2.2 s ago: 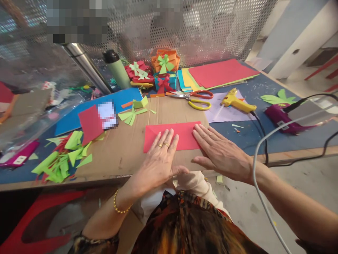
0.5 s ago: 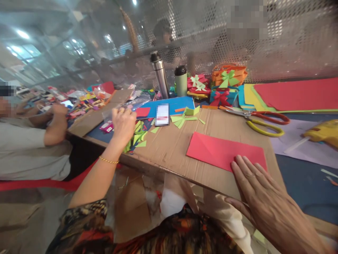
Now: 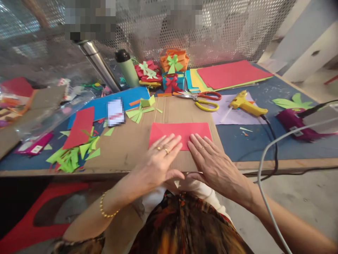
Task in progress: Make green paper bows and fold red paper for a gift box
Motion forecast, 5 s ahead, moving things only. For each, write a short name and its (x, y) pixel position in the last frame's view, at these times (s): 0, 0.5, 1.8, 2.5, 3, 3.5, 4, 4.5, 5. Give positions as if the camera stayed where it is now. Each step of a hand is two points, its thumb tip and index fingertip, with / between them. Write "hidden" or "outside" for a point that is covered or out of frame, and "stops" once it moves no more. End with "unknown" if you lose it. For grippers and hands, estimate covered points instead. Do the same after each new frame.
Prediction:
creased red paper sheet: (180, 136) (180, 136) (180, 136) (180, 136) (180, 136) (181, 139) (175, 137) (182, 138) (184, 145)
left hand: (182, 176)/(180, 144) (165, 176)/(161, 149) (182, 177)/(178, 145) (181, 176)/(177, 145) (180, 177)/(177, 145) (182, 180)/(176, 143) (151, 130)/(156, 121) (156, 145)/(167, 141) (159, 163)/(175, 160)
right hand: (185, 176)/(186, 143) (187, 173)/(187, 142) (186, 163)/(184, 139) (186, 167)/(183, 139) (189, 151)/(182, 137) (190, 127)/(190, 127) (200, 125)/(190, 124) (206, 151)/(187, 143) (213, 169)/(194, 162)

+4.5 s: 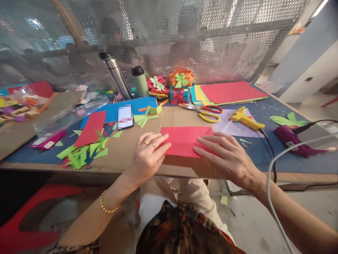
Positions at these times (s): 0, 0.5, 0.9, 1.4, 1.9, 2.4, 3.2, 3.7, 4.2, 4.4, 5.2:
creased red paper sheet: (187, 142) (188, 149) (189, 146) (185, 140) stops
left hand: (162, 148)/(173, 145) (163, 166)/(178, 163) (175, 166)/(179, 147) (168, 152)/(167, 149) (163, 149)/(168, 145) (161, 150)/(165, 140) (163, 149)/(165, 139) (163, 148)/(165, 138) (163, 148)/(165, 139) (162, 149)/(164, 138) (162, 152)/(158, 140)
right hand: (208, 156)/(191, 147) (214, 175)/(197, 166) (213, 161)/(198, 153) (206, 147)/(205, 150) (204, 148)/(204, 143) (205, 147)/(207, 139) (205, 146)/(208, 137) (212, 146)/(210, 135) (213, 144)/(210, 136) (213, 145)/(210, 136) (211, 147)/(212, 137)

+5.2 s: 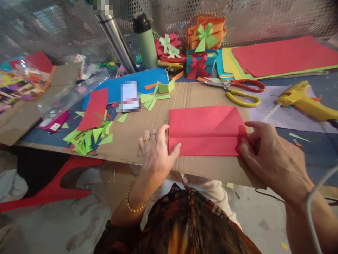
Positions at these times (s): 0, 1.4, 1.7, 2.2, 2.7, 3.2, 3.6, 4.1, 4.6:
left hand: (174, 142)/(169, 127) (182, 149)/(179, 142) (180, 148)/(185, 138) (194, 160)/(196, 141) (191, 160)/(195, 141) (192, 159)/(195, 140) (188, 157)/(192, 141) (234, 204)/(218, 155) (179, 180)/(172, 150)
right hand: (242, 141)/(243, 126) (243, 140)/(242, 125) (245, 140)/(241, 124) (254, 137)/(246, 126) (202, 183)/(204, 151) (250, 172)/(259, 150) (203, 180)/(203, 146) (204, 172)/(202, 147) (206, 173)/(205, 146)

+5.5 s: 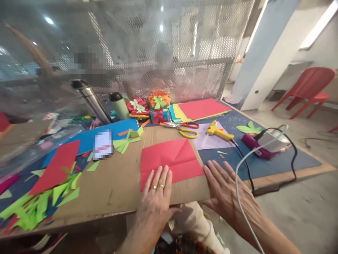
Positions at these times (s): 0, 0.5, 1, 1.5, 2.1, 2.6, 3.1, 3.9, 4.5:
creased red paper sheet: (171, 163) (170, 161) (169, 163) (171, 162) (172, 159) (164, 159) (167, 160) (167, 165) (166, 165)
left hand: (186, 207)/(170, 171) (180, 208)/(165, 173) (160, 182)/(156, 163) (171, 177)/(169, 150) (159, 156)/(156, 138) (152, 152)/(151, 153) (150, 147)/(152, 150) (152, 154)/(168, 153) (156, 157)/(161, 161)
right hand: (195, 193)/(199, 167) (177, 213)/(173, 180) (177, 216)/(173, 180) (180, 155)/(178, 149) (174, 154)/(168, 137) (177, 162)/(176, 164) (177, 167)/(176, 154) (179, 168)/(172, 156) (178, 167)/(174, 163)

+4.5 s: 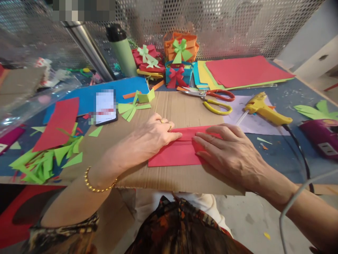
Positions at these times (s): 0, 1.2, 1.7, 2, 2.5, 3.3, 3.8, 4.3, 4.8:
left hand: (170, 134)/(175, 138) (170, 146)/(173, 144) (171, 145)/(176, 144) (170, 145)/(174, 146) (166, 149)/(173, 145) (159, 151)/(175, 139) (158, 152)/(166, 146) (156, 150)/(160, 152) (153, 151)/(159, 151)
right hand: (199, 151)/(194, 144) (199, 153)/(194, 152) (232, 122)/(214, 121) (213, 144)/(201, 137) (210, 147)/(203, 135) (214, 149)/(200, 138) stops

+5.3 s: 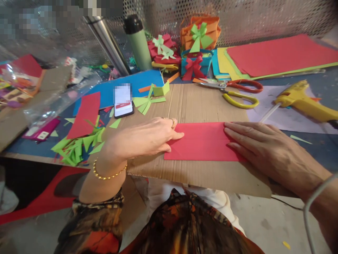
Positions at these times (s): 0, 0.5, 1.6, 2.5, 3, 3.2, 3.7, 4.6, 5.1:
left hand: (167, 143)/(172, 145) (172, 146)/(172, 148) (190, 156)/(187, 134) (196, 151)/(204, 130) (198, 151)/(203, 130) (197, 152)/(202, 131) (157, 141)/(160, 132) (216, 181)/(213, 138) (198, 175)/(187, 145)
right hand: (236, 147)/(218, 134) (236, 147)/(218, 134) (231, 143)/(220, 130) (268, 126)/(248, 121) (224, 155)/(218, 126) (211, 166)/(208, 129) (214, 160)/(209, 131) stops

